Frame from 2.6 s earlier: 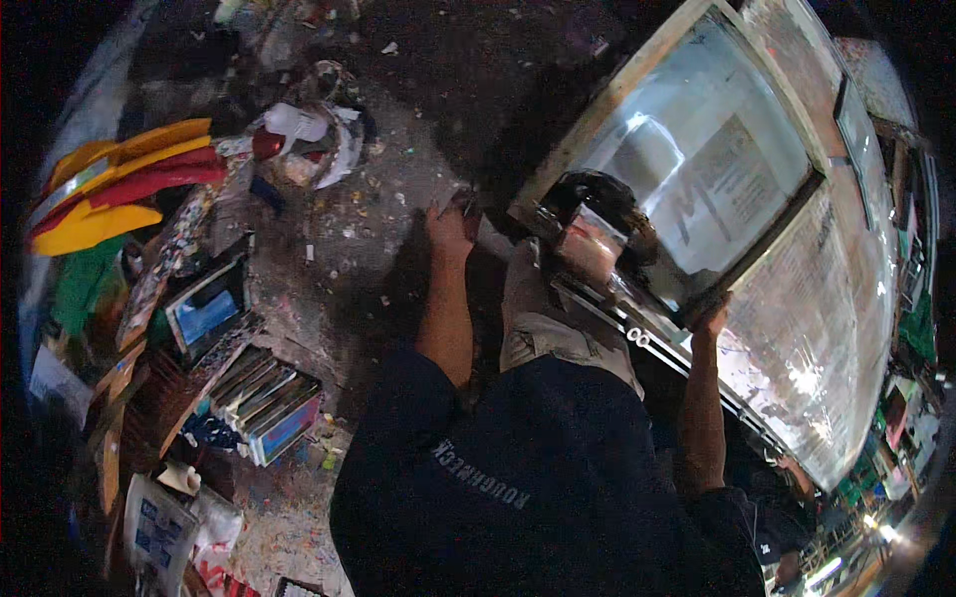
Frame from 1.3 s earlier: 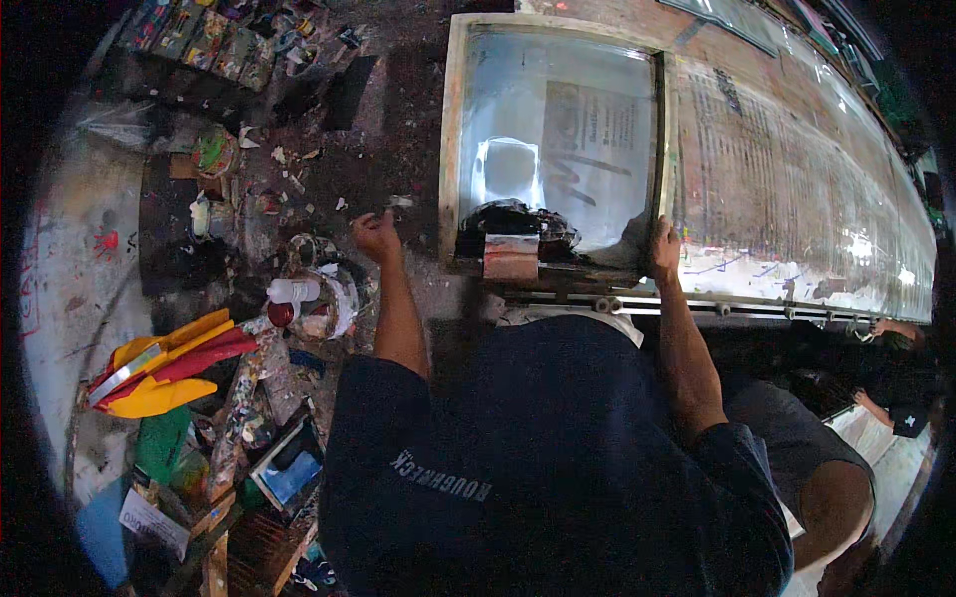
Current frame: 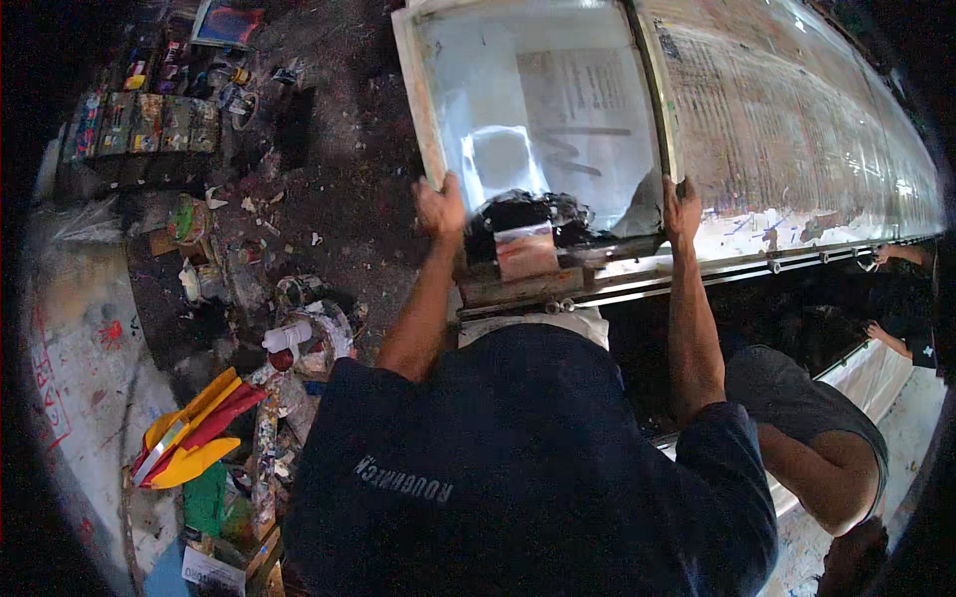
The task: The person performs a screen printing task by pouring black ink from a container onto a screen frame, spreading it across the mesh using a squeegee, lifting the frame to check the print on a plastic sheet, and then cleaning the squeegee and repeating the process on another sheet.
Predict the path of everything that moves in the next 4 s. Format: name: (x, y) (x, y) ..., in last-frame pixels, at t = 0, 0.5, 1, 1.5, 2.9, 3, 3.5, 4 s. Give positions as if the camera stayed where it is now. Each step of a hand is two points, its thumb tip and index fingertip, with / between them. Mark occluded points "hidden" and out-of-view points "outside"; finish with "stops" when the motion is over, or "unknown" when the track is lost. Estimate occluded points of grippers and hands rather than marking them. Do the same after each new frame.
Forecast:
wooden screen printing frame: (541, 119) (533, 154) (534, 154) (529, 151) (533, 161) stops
small squeegee: (526, 251) (526, 251) (526, 251) (526, 251) (510, 270) (509, 266) (492, 252) (493, 265)
left hand: (449, 175)/(424, 180) (454, 203)/(432, 201) (499, 217)/(488, 191) (516, 216)/(497, 192) (498, 196)/(501, 181) (497, 193)/(501, 179) (425, 219)/(421, 212) (424, 231)/(419, 229)
right hand: (664, 177)/(674, 178) (656, 204)/(665, 209) (650, 213)/(664, 213) (650, 217)/(667, 220) (523, 281)/(519, 265) (520, 273)/(516, 255) (511, 258)/(506, 245) (517, 269)/(510, 255)

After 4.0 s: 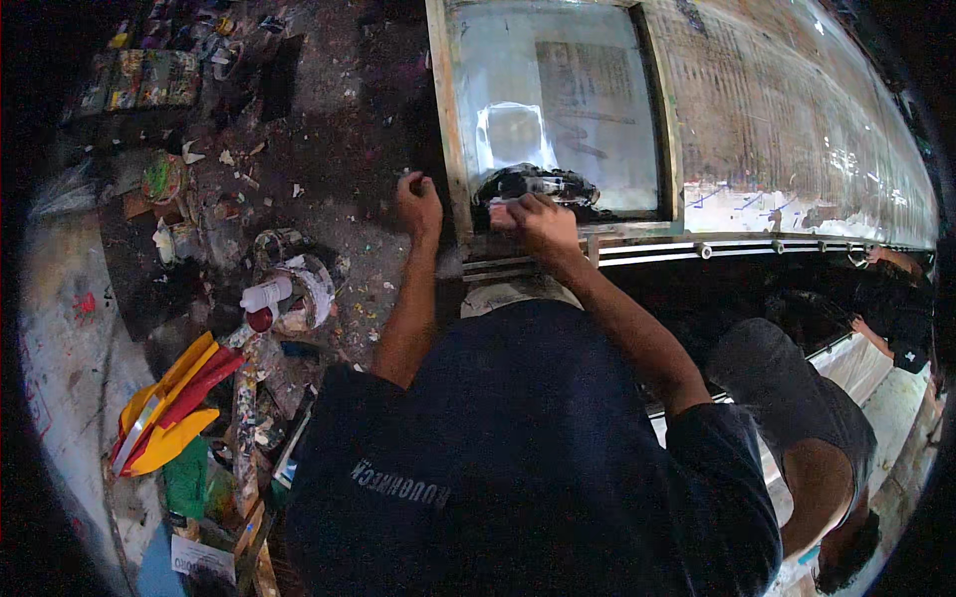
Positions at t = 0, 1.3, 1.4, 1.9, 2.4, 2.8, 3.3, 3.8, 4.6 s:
wooden screen printing frame: (556, 113) (548, 108) (549, 107) (556, 113) (551, 110) (548, 104) (554, 104) (660, 91) (709, 50)
small squeegee: (515, 213) (571, 191) (631, 182) (663, 191) (516, 142) (505, 174) (517, 170) (736, 163) (812, 113)
left hand: (426, 177)/(419, 174) (464, 145)/(439, 134) (464, 143)/(437, 132) (461, 144)/(437, 137) (453, 152)/(443, 152) (462, 151)/(444, 153) (470, 153)/(441, 138) (560, 108)/(543, 95) (570, 18)/(528, 7)
right hand: (528, 222)/(521, 206) (590, 221)/(606, 176) (639, 205)/(667, 167) (676, 197)/(669, 185) (535, 165)/(533, 155) (530, 200)/(516, 185) (541, 188)/(524, 165) (749, 169)/(736, 169) (817, 106)/(796, 105)

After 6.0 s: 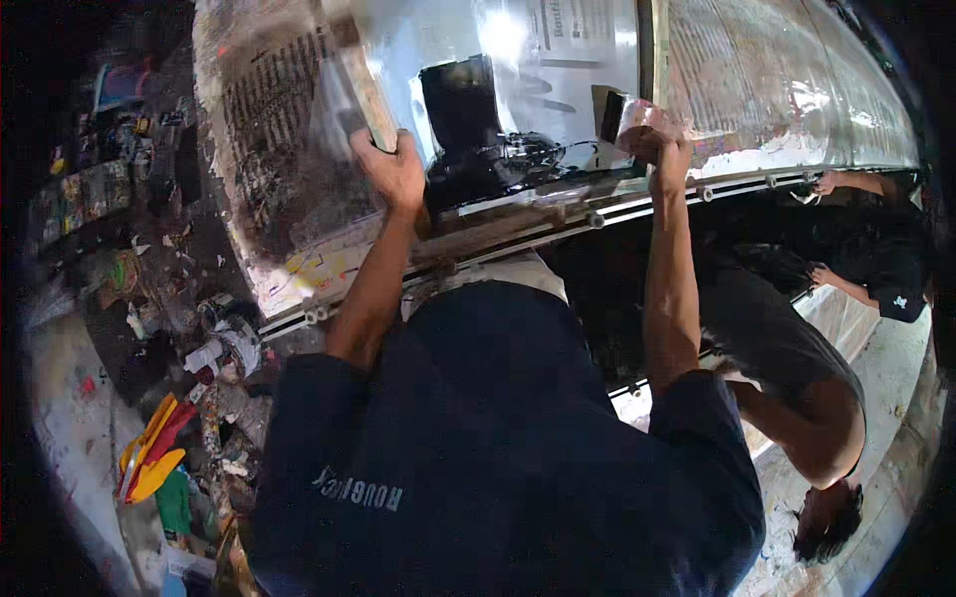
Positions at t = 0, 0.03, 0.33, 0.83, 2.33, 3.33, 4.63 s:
wooden screen printing frame: (511, 72) (513, 73) (509, 81) (483, 79) stops
small squeegee: (633, 122) (634, 125) (631, 137) (516, 194) (479, 225) stops
clear plastic sheet: (341, 127) (341, 127) (341, 127) (326, 149) (89, 272) hidden (67, 444)
left hand: (403, 133)/(378, 130) (404, 137)/(379, 134) (407, 140)/(384, 135) (373, 163)/(359, 158) (50, 237)/(51, 222) (64, 381)/(45, 335) (63, 359)/(67, 350)
right hand: (655, 120)/(642, 118) (656, 124)/(643, 122) (637, 131)/(632, 131) (536, 212)/(522, 188) (279, 155)/(283, 148) (468, 96)/(463, 94) (609, 141)/(572, 166)

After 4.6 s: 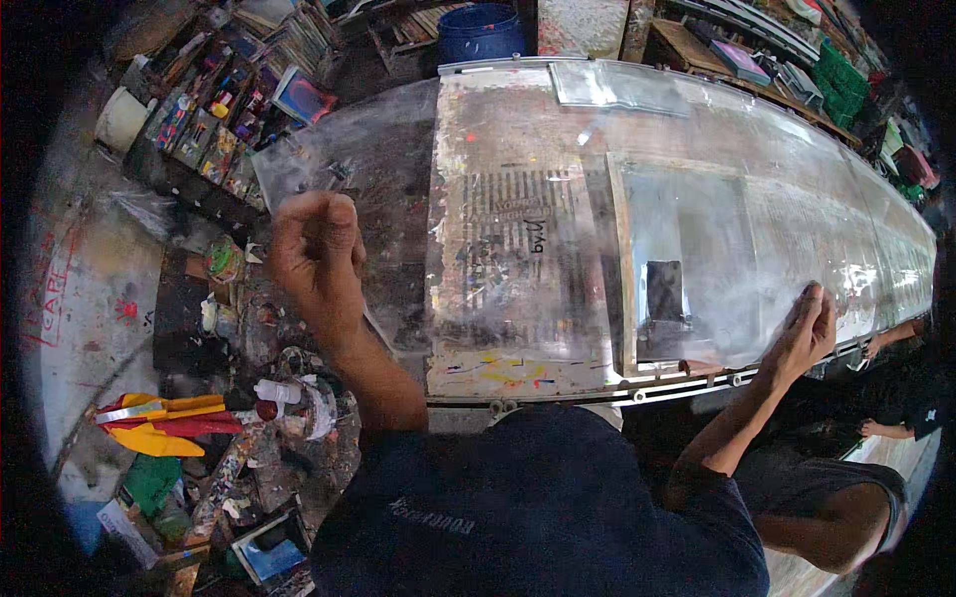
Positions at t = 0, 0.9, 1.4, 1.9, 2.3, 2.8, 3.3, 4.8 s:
small squeegee: (701, 367) (701, 367) (701, 367) (701, 367) (701, 367) (701, 367) (701, 367) (719, 332)
clear plastic sheet: (545, 231) (540, 237) (539, 238) (538, 237) (538, 239) (537, 241) (543, 270) (550, 253)
left hand: (339, 202)/(338, 207) (293, 223)/(293, 217) (304, 224)/(304, 220) (307, 213)/(310, 219) (327, 199)/(329, 213) (336, 198)/(338, 209) (416, 266)/(420, 276) (622, 274)/(592, 255)
right hand: (820, 286)/(804, 298) (843, 313)/(832, 306) (843, 313)/(830, 309) (837, 302)/(820, 312) (822, 292)/(807, 301) (817, 290)/(802, 302) (673, 220)/(676, 220) (715, 351)/(711, 336)

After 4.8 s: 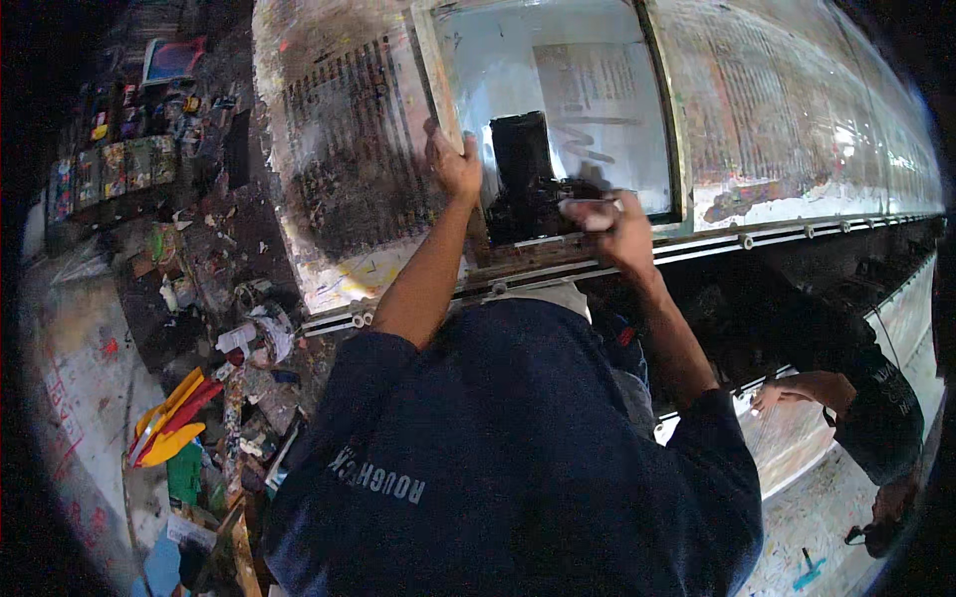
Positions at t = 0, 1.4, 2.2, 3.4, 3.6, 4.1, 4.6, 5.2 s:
wooden screen printing frame: (553, 116) (461, 151) (673, 104) (606, 121) (603, 122) (601, 114) (599, 113) (613, 113)
small squeegee: (589, 213) (584, 188) (765, 190) (704, 183) (702, 184) (562, 118) (579, 206) (572, 139)
left hand: (474, 136)/(430, 124) (395, 159)/(374, 159) (572, 120)/(545, 102) (515, 137)/(496, 129) (518, 143)/(494, 135) (523, 130)/(486, 133) (518, 132)/(494, 122) (521, 129)/(503, 120)
right hand: (613, 222)/(604, 203) (627, 178)/(623, 179) (779, 190)/(774, 185) (710, 176)/(706, 172) (701, 180)/(702, 172) (576, 144)/(572, 138) (590, 223)/(581, 208) (585, 156)/(574, 136)

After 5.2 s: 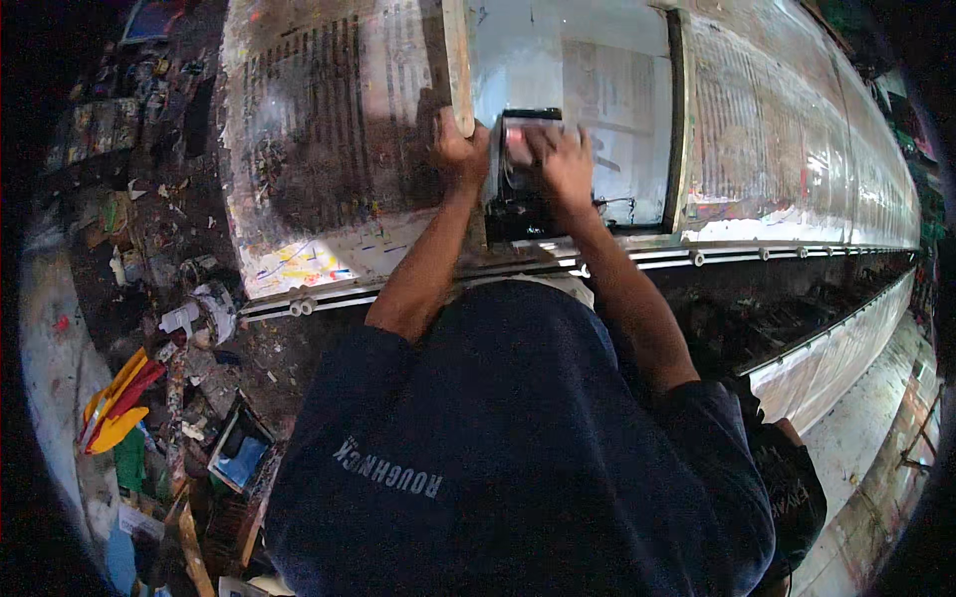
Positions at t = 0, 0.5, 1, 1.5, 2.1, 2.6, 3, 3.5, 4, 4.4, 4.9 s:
wooden screen printing frame: (574, 119) (583, 103) (688, 109) (658, 125) (660, 130) (671, 122) (672, 115) (745, 125) (730, 134) stops
small squeegee: (527, 142) (672, 190) (758, 180) (732, 201) (648, 130) (665, 125) (714, 191) (798, 187) (778, 204) (753, 207) (745, 224)
left hand: (478, 125)/(460, 113) (482, 123)/(462, 107) (627, 107)/(599, 84) (597, 124)/(576, 106) (598, 127)/(570, 121) (607, 129)/(578, 107) (613, 125)/(583, 105) (716, 130)/(702, 105) (704, 139)/(692, 121) (678, 142)/(664, 138) (391, 241)/(383, 249)
right hand: (539, 158)/(532, 137) (688, 191)/(675, 186) (770, 185)/(764, 189) (738, 201)/(734, 192) (661, 149)/(656, 138) (670, 135)/(667, 124) (720, 199)/(719, 181) (806, 192)/(801, 192) (784, 208)/(779, 197) (762, 216)/(763, 204) (753, 219)/(752, 207)

